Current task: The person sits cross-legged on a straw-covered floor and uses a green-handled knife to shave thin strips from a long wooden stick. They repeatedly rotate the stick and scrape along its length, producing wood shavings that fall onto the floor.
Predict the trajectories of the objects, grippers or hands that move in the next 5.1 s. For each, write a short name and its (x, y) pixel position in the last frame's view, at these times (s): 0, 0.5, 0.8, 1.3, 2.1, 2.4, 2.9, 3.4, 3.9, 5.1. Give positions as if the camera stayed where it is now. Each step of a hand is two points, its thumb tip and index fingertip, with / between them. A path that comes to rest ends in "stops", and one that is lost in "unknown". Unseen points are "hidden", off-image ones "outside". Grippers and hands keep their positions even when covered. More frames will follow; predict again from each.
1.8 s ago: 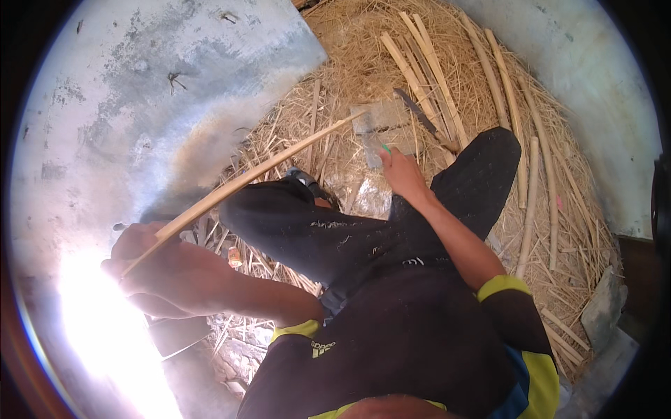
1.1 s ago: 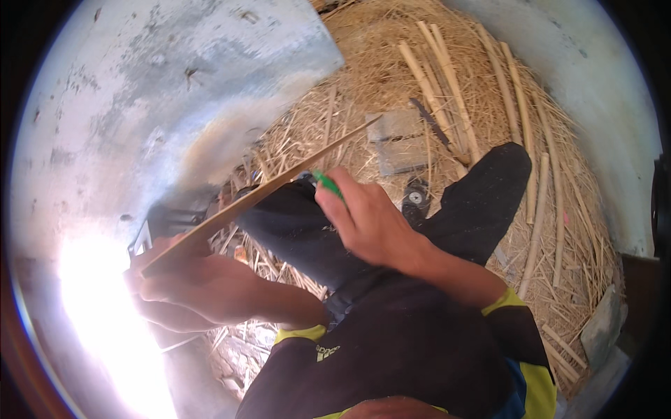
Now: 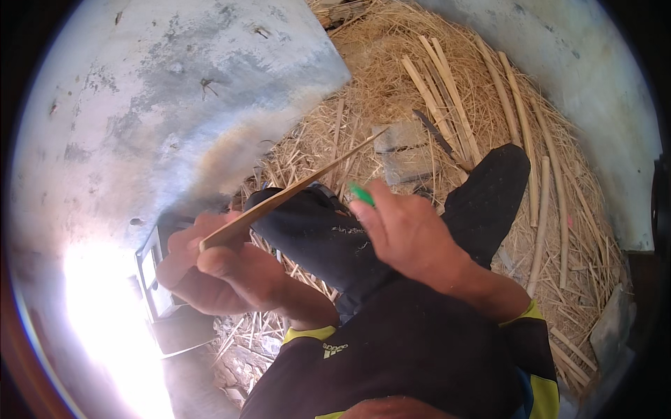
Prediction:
long wooden stick: (291, 191) (301, 182) (303, 161) (281, 166) (288, 179) (293, 178) (302, 179) (294, 181) (290, 175) (307, 173)
green-handled knife: (354, 190) (374, 148) (406, 169) (327, 178) (341, 180) (341, 182) (367, 165) (394, 154) (414, 175) (330, 199)
left hand: (198, 263)/(191, 240) (187, 260)/(189, 231) (189, 208)/(182, 200) (169, 235)/(175, 218) (191, 253)/(189, 233) (183, 265)/(184, 238) (185, 272)/(193, 242) (176, 264)/(185, 240) (167, 259)/(177, 234) (191, 281)/(194, 250)
right hand: (357, 204)/(373, 201) (381, 159)/(390, 160) (412, 170)/(412, 167) (334, 197)/(337, 191) (343, 199)/(355, 191) (344, 198)/(354, 190) (369, 175)/(380, 171) (397, 163)/(404, 170) (420, 173)/(426, 177) (338, 220)/(351, 209)

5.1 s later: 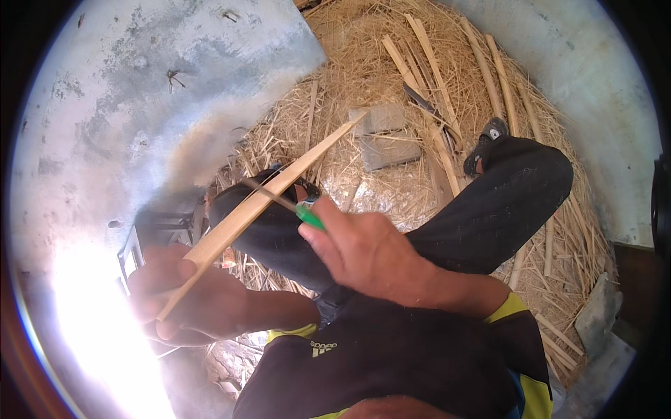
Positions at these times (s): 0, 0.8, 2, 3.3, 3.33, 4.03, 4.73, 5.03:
long wooden stick: (267, 194) (261, 191) (265, 155) (247, 186) (249, 187) (260, 189) (262, 184) (261, 181)
green-handled knife: (299, 211) (330, 177) hidden (281, 170) (281, 177) (329, 163) (352, 144) (357, 137)
left hand: (158, 331)/(156, 292) (136, 300)/(137, 266) (124, 219)/(127, 216) (124, 289)/(130, 277) (127, 290)/(132, 278) (136, 299)/(144, 278) (137, 286)/(141, 267) (129, 281)/(134, 260)
right hand: (309, 234)/(323, 221) (331, 192)/(345, 185) (421, 172)/(424, 171) (286, 187)/(294, 178) (289, 189)/(297, 179) (323, 184)/(337, 180) (352, 152)/(361, 152) (361, 143)/(369, 143)

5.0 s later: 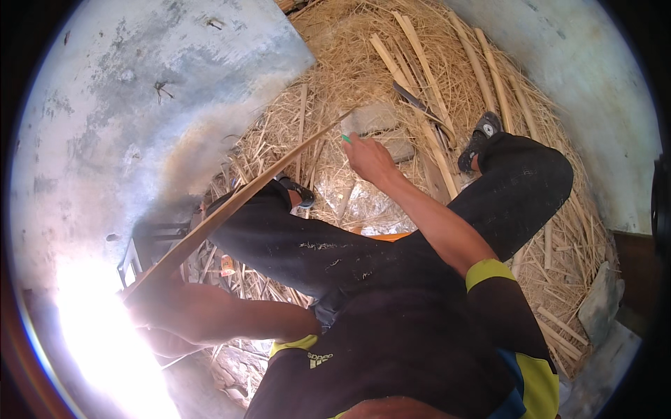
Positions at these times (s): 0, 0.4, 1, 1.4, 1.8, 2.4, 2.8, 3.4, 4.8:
long wooden stick: (243, 196) (233, 197) (232, 232) (219, 238) (229, 233) (221, 228) (228, 233) (236, 216) (230, 215)
green-handled knife: (344, 137) (386, 167) (278, 217) (322, 182) (307, 199) (319, 185) (306, 194) (325, 161) (331, 158)
left hand: (123, 308)/(127, 285) (122, 307)/(129, 289) (152, 339)/(149, 322) (155, 337)/(155, 318) (159, 343)/(148, 308) (156, 337)/(157, 304) (151, 337)/(152, 305) (141, 328)/(135, 294) (140, 322)/(144, 288)
right hand: (348, 144)/(357, 143) (397, 159)/(403, 167) (286, 236)/(300, 223) (315, 207)/(329, 197) (302, 228)/(320, 217) (313, 210)/(323, 201) (309, 205)/(318, 197) (324, 173)/(335, 170) (327, 167)/(339, 165)

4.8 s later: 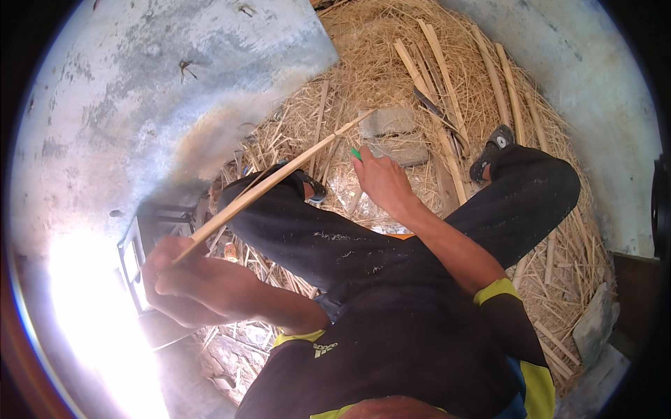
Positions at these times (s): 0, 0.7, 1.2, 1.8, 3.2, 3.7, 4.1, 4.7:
long wooden stick: (264, 185) (267, 179) (276, 165) (277, 182) (257, 198) (268, 203) (266, 199) (269, 197)
green-handled knife: (354, 152) (365, 134) (390, 171) (360, 142) (293, 201) (290, 212) (333, 185) (366, 165)
left hand: (152, 284)/(161, 251) (142, 275)/(149, 243) (162, 226)/(150, 228) (105, 295)/(106, 268) (112, 282)/(119, 245) (124, 289)/(131, 244) (124, 287)/(132, 245) (124, 281)/(134, 248)
right hand: (350, 160)/(361, 160) (365, 144)/(371, 147) (392, 166)/(396, 167) (354, 152)/(361, 155) (301, 233)/(313, 213) (312, 232)/(327, 220) (331, 208)/(343, 198) (360, 184)/(368, 178)

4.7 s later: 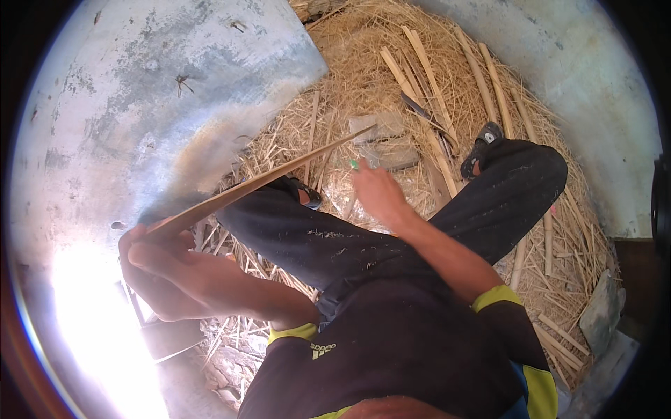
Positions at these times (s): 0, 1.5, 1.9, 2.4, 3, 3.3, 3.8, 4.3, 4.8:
long wooden stick: (260, 181) (261, 193) (269, 196) (279, 185) (270, 187) (275, 181) (260, 175) (256, 167) (258, 174)
green-handled knife: (354, 164) (299, 215) (290, 235) (327, 180) (331, 173) (344, 161) (377, 161) (348, 198) (373, 147)
left hand: (129, 252)/(140, 227) (157, 288)/(166, 243) (159, 288)/(171, 248) (159, 287)/(154, 238) (140, 269)/(147, 237) (140, 259)/(148, 228) (132, 254)/(135, 225) (115, 214)/(126, 194) (125, 234)/(128, 206)
right hand: (349, 181)/(357, 176) (311, 245)/(323, 229) (298, 264)/(316, 248) (332, 199)/(349, 195) (332, 193)/(346, 187) (346, 177)/(356, 170) (380, 171)/(386, 172) (352, 210)/(360, 204) (373, 173)/(380, 166)

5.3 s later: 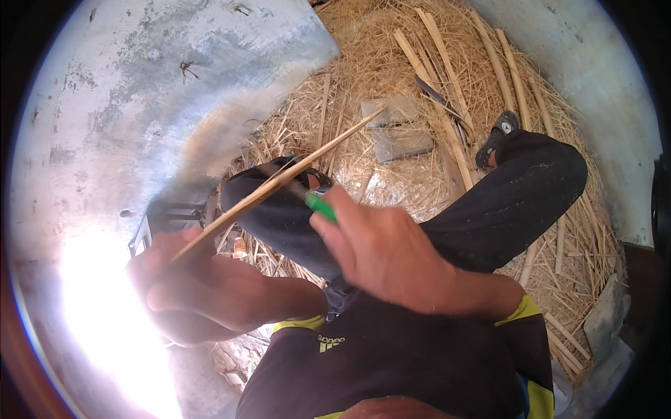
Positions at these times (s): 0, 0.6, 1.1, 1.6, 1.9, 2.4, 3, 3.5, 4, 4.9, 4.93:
long wooden stick: (278, 181) (278, 174) (285, 164) (285, 166) (265, 174) (261, 168) (267, 167) (248, 185) (227, 205) (235, 218) (232, 217)
green-handled knife: (310, 199) (326, 178) (309, 220) (339, 166) (350, 157) (372, 144) (367, 144) (324, 166) (319, 176) (315, 172) (310, 170)
left hand: (141, 288)/(136, 238) (138, 278)/(133, 237) (142, 296)/(166, 252) (141, 290)/(160, 251) (135, 275)/(140, 238) (126, 259)/(135, 226) (126, 266)/(132, 239) (133, 280)/(137, 249) (144, 280)/(154, 246) (152, 288)/(160, 255) (149, 282)/(158, 252)
right hand: (327, 221)/(338, 207) (344, 190)/(356, 183) (334, 230)/(348, 217) (349, 184)/(360, 179) (354, 169)/(363, 162) (375, 160)/(379, 152) (366, 159)/(373, 154) (324, 186)/(330, 175) (319, 197)/(332, 190) (320, 188)/(330, 176) (317, 187)/(328, 174)

